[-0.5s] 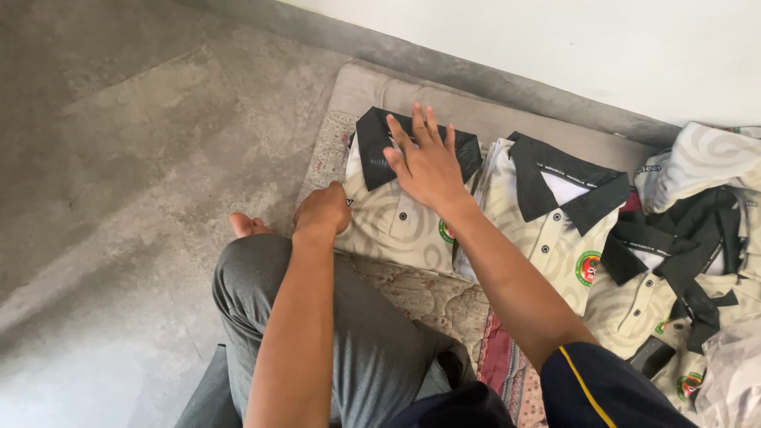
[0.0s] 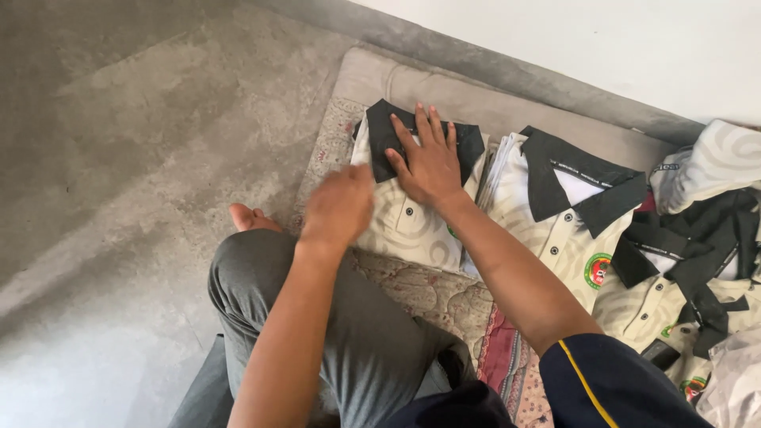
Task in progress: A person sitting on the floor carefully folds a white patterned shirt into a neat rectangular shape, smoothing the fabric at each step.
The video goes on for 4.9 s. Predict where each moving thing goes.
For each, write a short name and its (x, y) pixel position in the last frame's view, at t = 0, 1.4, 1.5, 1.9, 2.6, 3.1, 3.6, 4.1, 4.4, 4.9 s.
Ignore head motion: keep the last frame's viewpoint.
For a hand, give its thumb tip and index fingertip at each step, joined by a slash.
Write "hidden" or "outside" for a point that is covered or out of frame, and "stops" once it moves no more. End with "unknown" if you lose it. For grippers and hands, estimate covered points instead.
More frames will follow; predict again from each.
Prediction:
left hand: (364, 195)/(356, 185) (394, 239)/(395, 239) (397, 238)/(398, 237) (393, 245)/(396, 240) (403, 261)/(389, 237) (411, 280)/(403, 258) (427, 288)/(402, 243) (221, 333)/(162, 284) outside outside
right hand: (386, 148)/(393, 117) (391, 150)/(401, 117) (389, 151)/(400, 118) (387, 149)/(398, 117) (411, 151)/(422, 102) (401, 231)/(406, 185) (394, 224)/(402, 176) (298, 194)/(291, 151) outside outside

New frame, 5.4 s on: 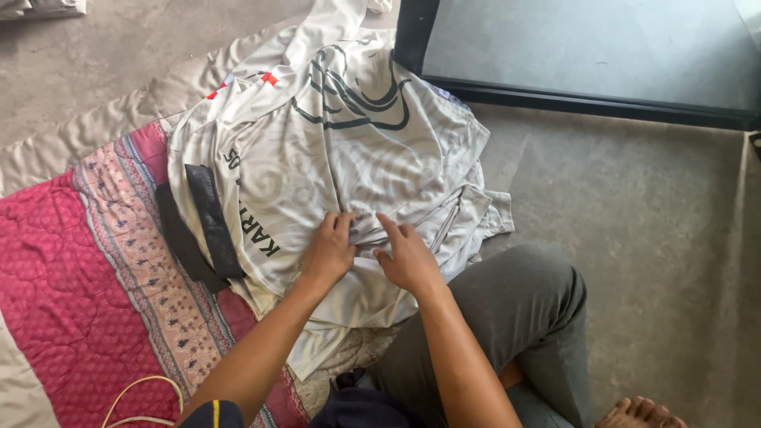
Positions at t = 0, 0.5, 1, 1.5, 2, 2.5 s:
white patterned shirt with dark collar and KARTIKA lettering: (333, 176) (357, 150) (355, 163) (343, 147) (346, 158) (361, 152)
left hand: (354, 248)/(353, 224) (367, 235)/(368, 222) (333, 267)/(347, 258) (319, 249)/(308, 233) (341, 256)/(329, 239) (321, 264)/(319, 243)
right hand: (374, 256)/(379, 218) (413, 214)/(412, 199) (446, 184)/(458, 158) (447, 142)/(468, 119) (490, 170)/(497, 129) (498, 203)/(462, 151)

